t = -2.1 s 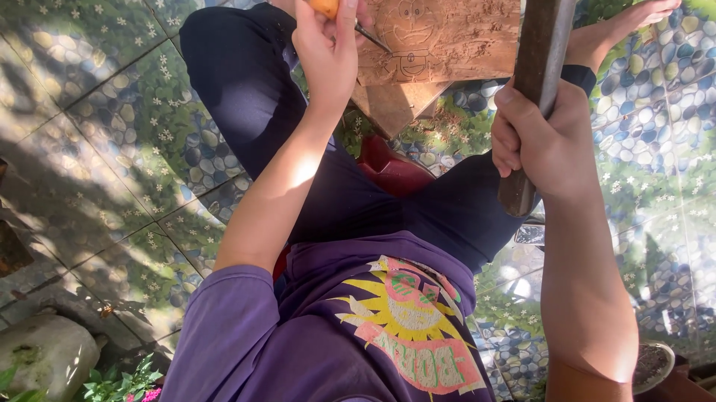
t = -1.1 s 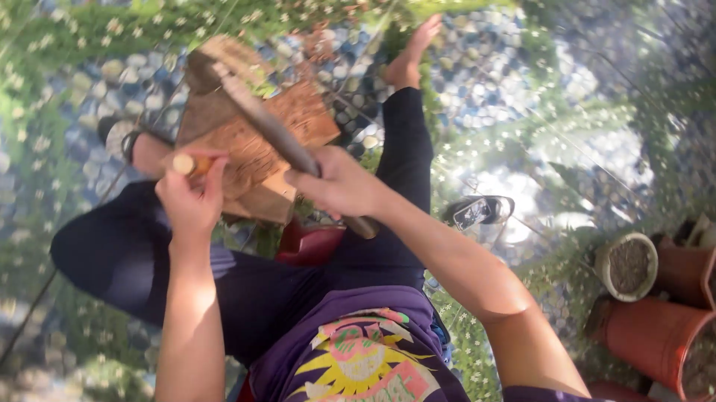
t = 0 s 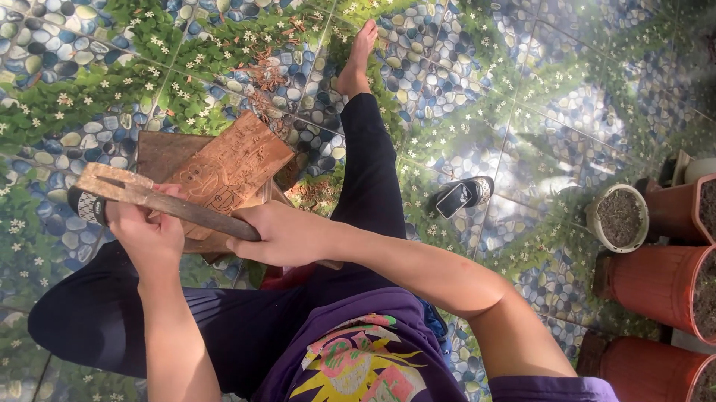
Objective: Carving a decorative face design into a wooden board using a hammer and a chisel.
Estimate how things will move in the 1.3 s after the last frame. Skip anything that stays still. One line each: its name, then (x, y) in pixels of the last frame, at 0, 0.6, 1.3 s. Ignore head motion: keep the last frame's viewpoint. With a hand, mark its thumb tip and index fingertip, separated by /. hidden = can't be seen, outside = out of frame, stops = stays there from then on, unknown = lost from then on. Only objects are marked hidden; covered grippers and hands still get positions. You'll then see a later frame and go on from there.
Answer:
claw hammer with dark wooden handle: (179, 208) (209, 193) (217, 198)
chisel with orange wooden handle: (151, 210) (159, 193) (170, 189)
left hand: (167, 187)/(161, 191) (175, 182)/(154, 178) (184, 179)/(174, 180)
right hand: (230, 245)/(251, 248) (213, 228)/(258, 243) (224, 228)/(261, 243)

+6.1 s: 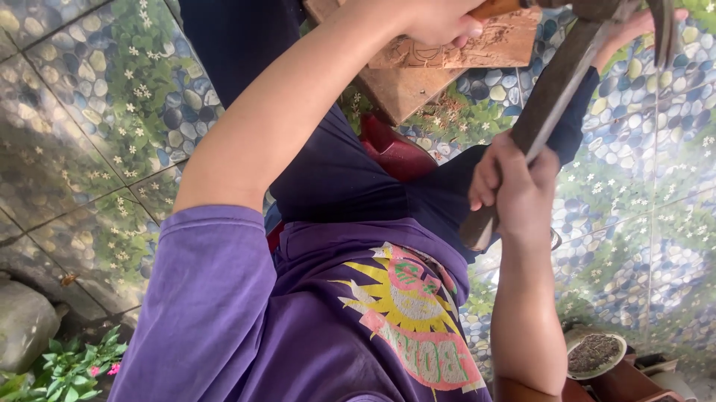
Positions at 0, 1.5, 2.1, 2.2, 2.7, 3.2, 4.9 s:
claw hammer with dark wooden handle: (556, 95) (579, 88) (604, 111) (603, 109) (603, 110) (608, 109) (600, 117)
chisel with orange wooden handle: (475, 13) (474, 45) outside (324, 1) (344, 5) (345, 5) (360, 12)
left hand: (480, 26)/(466, 38) (497, 34)/(489, 42) outside/(308, 1) outside/(331, 6) outside/(360, 19) outside/(362, 16) outside
right hand: (497, 132)/(498, 174) (529, 118)/(520, 137) (558, 130)/(545, 148) (555, 131)/(543, 146) (560, 131)/(545, 146) (560, 131)/(545, 151) (554, 138)/(540, 157)

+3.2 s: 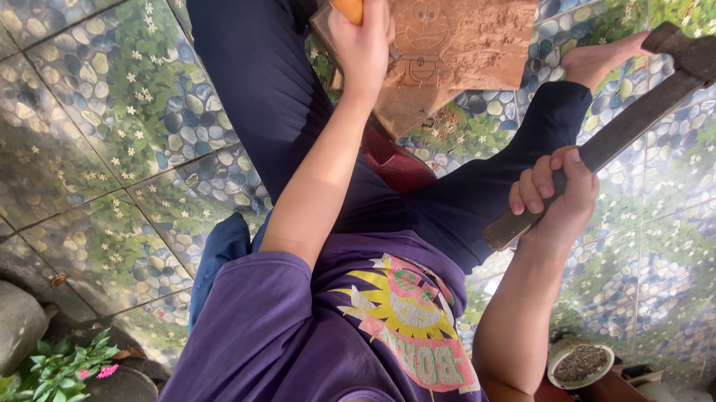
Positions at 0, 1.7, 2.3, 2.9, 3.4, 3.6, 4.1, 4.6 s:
claw hammer with dark wooden handle: (615, 134) (608, 141) (588, 138) (525, 155) (499, 195) (491, 170) (516, 169) (550, 180)
chisel with orange wooden handle: (364, 22) (378, 30) (384, 69) (424, 83) (430, 78) (433, 74) (452, 73) (460, 68)
left hand: outside/(379, 34) (404, 7)/outside (413, 35)/(390, 77) (450, 61)/(427, 92) (455, 54)/(433, 86) (458, 56)/(438, 86) (481, 51)/(468, 70) (485, 47)/(468, 70)
right hand: (568, 153)/(553, 171) (562, 159)/(548, 177) (537, 166)/(525, 183) (468, 199)/(465, 218) (443, 220)/(450, 262) (446, 214)/(448, 254) (472, 200)/(469, 221) (497, 187)/(490, 202)

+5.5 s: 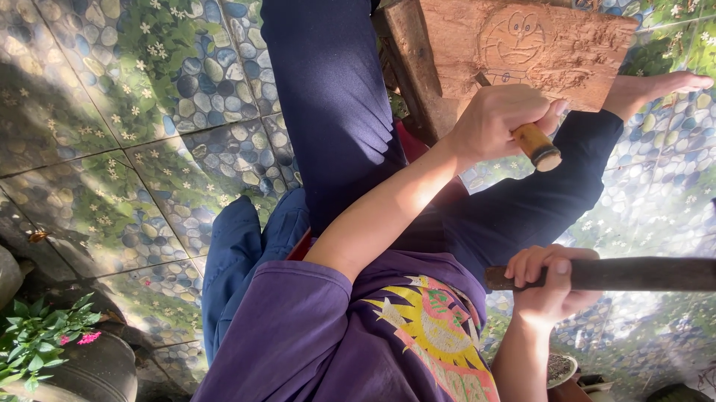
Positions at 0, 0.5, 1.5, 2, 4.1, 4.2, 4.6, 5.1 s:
claw hammer with dark wooden handle: (626, 275) (571, 235) (605, 250) (615, 244) (552, 241) (569, 302) (556, 251) (663, 242)
chisel with orange wooden handle: (518, 123) (526, 119) (514, 133) (522, 150) (499, 150) (496, 148) (495, 144) (531, 144)
left hand: (561, 110)/(521, 129) (562, 111)/(535, 132) (564, 140)/(523, 138) (571, 158)/(538, 150) (529, 130)/(505, 156) (525, 130)/(503, 154) (525, 129)/(505, 152) (535, 140)/(537, 149)
right hand: (559, 259)/(549, 268) (520, 242)/(514, 270) (529, 247)/(519, 265) (543, 242)/(537, 257) (513, 260)/(510, 268) (522, 261)/(512, 282) (525, 249)/(527, 258) (595, 229)/(574, 262)

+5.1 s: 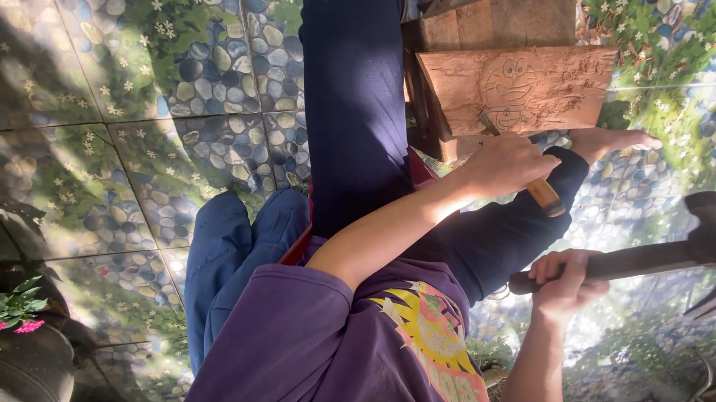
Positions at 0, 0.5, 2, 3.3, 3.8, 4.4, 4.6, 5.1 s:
claw hammer with dark wooden handle: (632, 262) (635, 244) (574, 228) (578, 223) (586, 228) (584, 229) (584, 227) (576, 224)
chisel with orange wooden handle: (524, 168) (422, 42) hidden hidden (678, 182) (642, 354) (632, 369) (562, 72)
left hand: (526, 165)/(529, 172) (456, 9)/(436, 49) (458, 19)/(461, 1) unknown
right hand: (576, 248)/(555, 276) (593, 231)/(568, 256) (559, 218)/(543, 224) (564, 215)/(545, 221) (576, 222)/(554, 227) stops

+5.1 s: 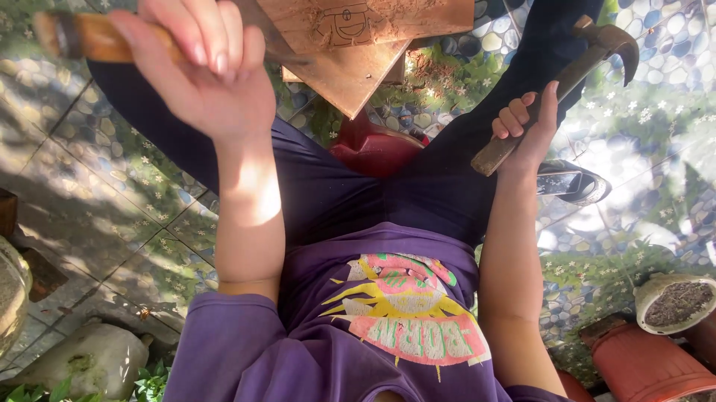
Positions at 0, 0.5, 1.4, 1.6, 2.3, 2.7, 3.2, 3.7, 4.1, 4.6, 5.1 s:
claw hammer with dark wooden handle: (556, 89) (553, 88) (540, 75) (491, 89) (502, 154) (522, 172) (501, 116) (521, 80) (559, 61) (567, 61) (549, 64)
chisel with orange wooden handle: (173, 47) (282, 38) (352, 21) (378, 0) (407, 8) (411, 11) (394, 17) (396, 77) (255, 22) (290, 19) (351, 23)
left hand: (136, 30)/(206, 60) (261, 5)/(290, 39) (369, 4)/(371, 29) outside/(387, 13) outside/(410, 7) (416, 6)/(411, 16) (401, 6)/(396, 25) (414, 49)/(396, 77) outside/(281, 34) outside/(313, 29) outside/(359, 42)
right hand: (556, 85)/(530, 103) (554, 82)/(527, 101) (510, 113)/(488, 138) (444, 153)/(463, 195) (465, 149)/(475, 180) (500, 170)/(507, 202) (455, 148)/(463, 173) (463, 144)/(470, 165) (498, 118)/(499, 139) (503, 108)/(504, 132) (488, 117)/(493, 141)

